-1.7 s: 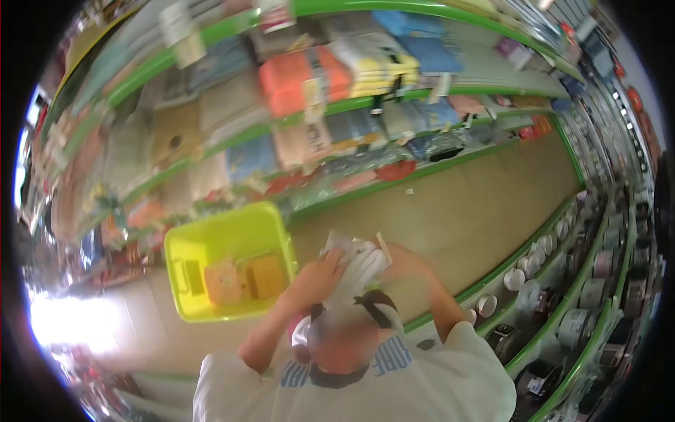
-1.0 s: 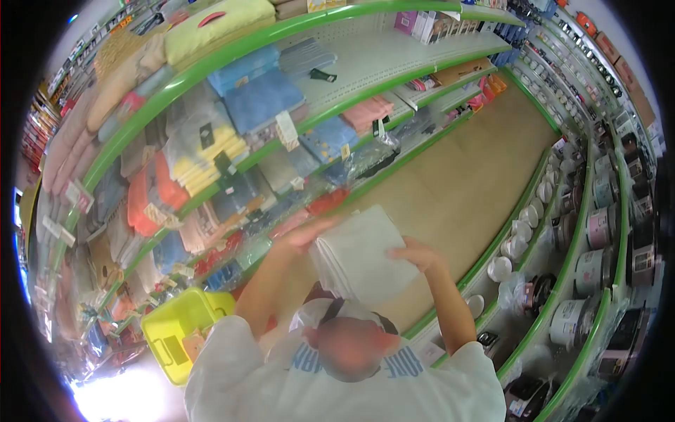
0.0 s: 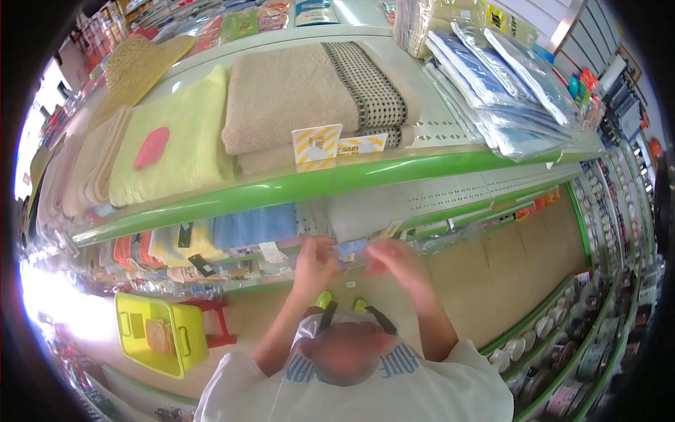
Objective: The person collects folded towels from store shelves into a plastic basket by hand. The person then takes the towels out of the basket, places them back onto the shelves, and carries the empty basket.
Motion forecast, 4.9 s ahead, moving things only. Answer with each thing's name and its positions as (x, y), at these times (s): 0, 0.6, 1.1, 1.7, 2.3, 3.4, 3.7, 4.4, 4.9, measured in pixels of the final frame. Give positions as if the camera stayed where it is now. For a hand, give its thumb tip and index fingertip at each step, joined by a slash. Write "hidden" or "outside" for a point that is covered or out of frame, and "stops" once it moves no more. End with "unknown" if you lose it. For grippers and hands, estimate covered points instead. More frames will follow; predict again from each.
light gray folded towels: (366, 211) (354, 215) (370, 213) (354, 209) (341, 201) hidden hidden hidden hidden
left hand: (340, 262)/(328, 237) (341, 256)/(321, 238) (355, 231)/(343, 220) (329, 236)/(321, 233) (323, 330)/(321, 326) (167, 368)/(167, 367) (167, 346)/(171, 353) (176, 341)/(185, 356) (177, 341)/(184, 350)
right hand: (372, 248)/(369, 246) (377, 203)/(382, 195) (396, 198)/(392, 184) (375, 195)/(380, 180) (365, 198)/(376, 181) (153, 352)/(154, 351) (169, 336)/(171, 329) (172, 328)/(177, 322) (169, 327)/(175, 321)

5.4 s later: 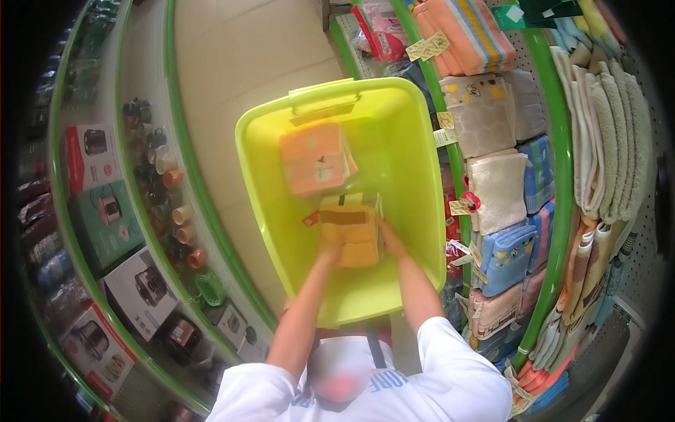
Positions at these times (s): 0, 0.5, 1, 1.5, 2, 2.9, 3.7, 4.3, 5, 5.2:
orange towel with brown stripe: (349, 235) (304, 287) (363, 380) outside outside outside (484, 421) hidden hidden hidden
yellow towel with dark stripe: (349, 202) (371, 273) outside outside outside outside outside outside outside outside
left hand: (343, 238)/(336, 229) (298, 313)/(291, 290) (364, 408)/(374, 394) outside outside outside outside outside outside outside
right hand: (378, 215)/(372, 215) (375, 259)/(383, 246) (382, 408)/(386, 399) outside outside outside outside/(508, 420) outside/(513, 421) (511, 416)/(516, 411) (508, 418)/(511, 412)

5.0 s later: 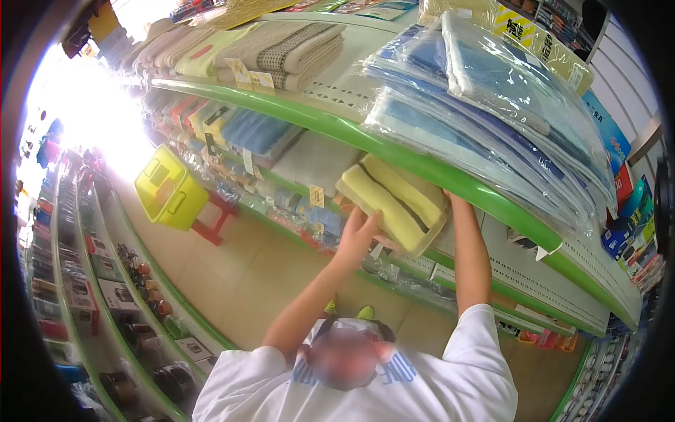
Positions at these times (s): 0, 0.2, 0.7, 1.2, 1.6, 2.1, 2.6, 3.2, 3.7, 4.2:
yellow towel with dark stripe: (392, 203) (389, 195) (386, 166) (389, 184) (386, 189) (385, 184) stops
left hand: (377, 211)/(379, 202) (353, 188)/(354, 183) (359, 172)/(374, 152) (366, 214)/(385, 200) (363, 217)/(380, 203) (276, 307)/(278, 300) (186, 279)/(188, 275) (148, 212)/(150, 210) (160, 185)/(159, 184) (165, 185)/(165, 187)
right hand: (443, 147)/(448, 142) (445, 155)/(444, 151) (432, 169)/(439, 158) (428, 175)/(423, 175) (412, 206)/(418, 200) (425, 209)/(434, 204) (287, 270)/(289, 269) (154, 183)/(155, 184) (167, 198)/(170, 201) (164, 187)/(168, 189)

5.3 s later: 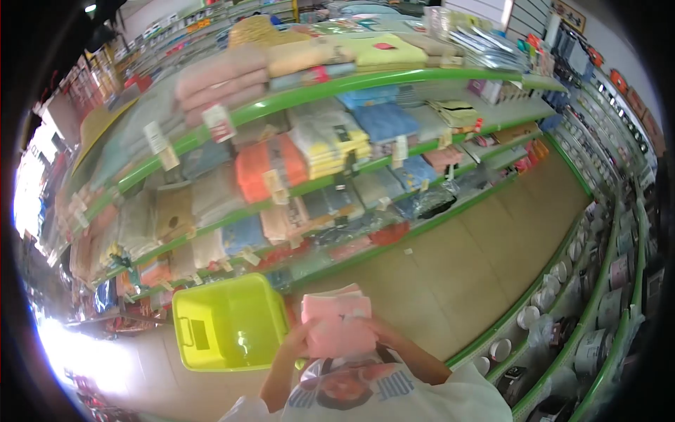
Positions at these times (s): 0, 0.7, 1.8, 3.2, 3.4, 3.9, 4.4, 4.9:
pink folded towels: (337, 322) (450, 247) (484, 111) (485, 103) (485, 103) stops
left hand: (316, 320)/(322, 319) (446, 226)/(446, 226) (489, 110)/(482, 100) (474, 157)/(469, 154) (449, 270)/(453, 274) (445, 303)/(443, 302) (418, 343)/(419, 342) (370, 378)/(374, 378)
right hand: (355, 320)/(351, 310) (472, 252)/(460, 253) (496, 106)/(490, 107) (491, 109)/(488, 105) (491, 110)/(488, 105) (488, 111)/(485, 105) (452, 261)/(451, 261) (286, 292)/(294, 287)

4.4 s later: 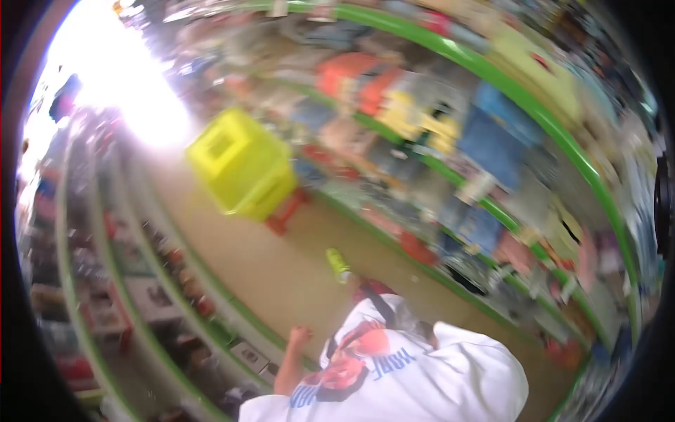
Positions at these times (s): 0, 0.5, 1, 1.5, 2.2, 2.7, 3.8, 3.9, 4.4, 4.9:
lime green plastic basket: (242, 165) (242, 165) (243, 165) (253, 172) (282, 201) (282, 208) (282, 305) (280, 298) (303, 324) (323, 357)
left hand: (307, 326)/(308, 328) (254, 297)/(256, 300) (185, 153)/(178, 152) (196, 148)/(198, 149) (216, 172)/(218, 166) (218, 178)/(223, 172) (250, 232)/(259, 229) (252, 221)/(261, 219) (276, 238)/(287, 236) (295, 290)/(308, 284)
right hand: (409, 322)/(410, 322) (284, 179)/(297, 185) (258, 185)/(267, 192) (249, 214)/(258, 218) (285, 258)/(291, 258) (280, 271)/(287, 271) (236, 375)/(245, 381) (227, 366)/(235, 373) (240, 388)/(241, 393) (278, 420)/outside

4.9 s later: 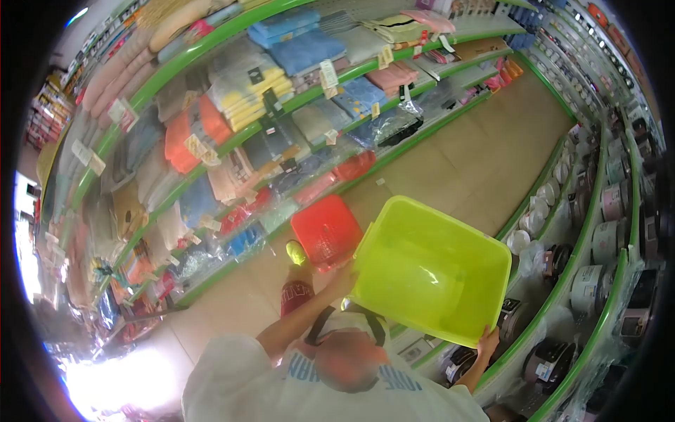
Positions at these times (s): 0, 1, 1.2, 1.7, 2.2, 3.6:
lime green plastic basket: (430, 271) (454, 241) (453, 224) (429, 156) (419, 143) (429, 141)
left hand: (357, 273)/(355, 258) (386, 234)/(382, 227) (387, 213)/(386, 205) (367, 185)/(362, 179) (392, 188)/(381, 189) (410, 194)/(395, 197)
right hand: (488, 325)/(491, 325) (509, 302)/(512, 306) (509, 287)/(513, 293) (503, 181)/(507, 183) (471, 140)/(473, 139) (471, 140)/(471, 135)

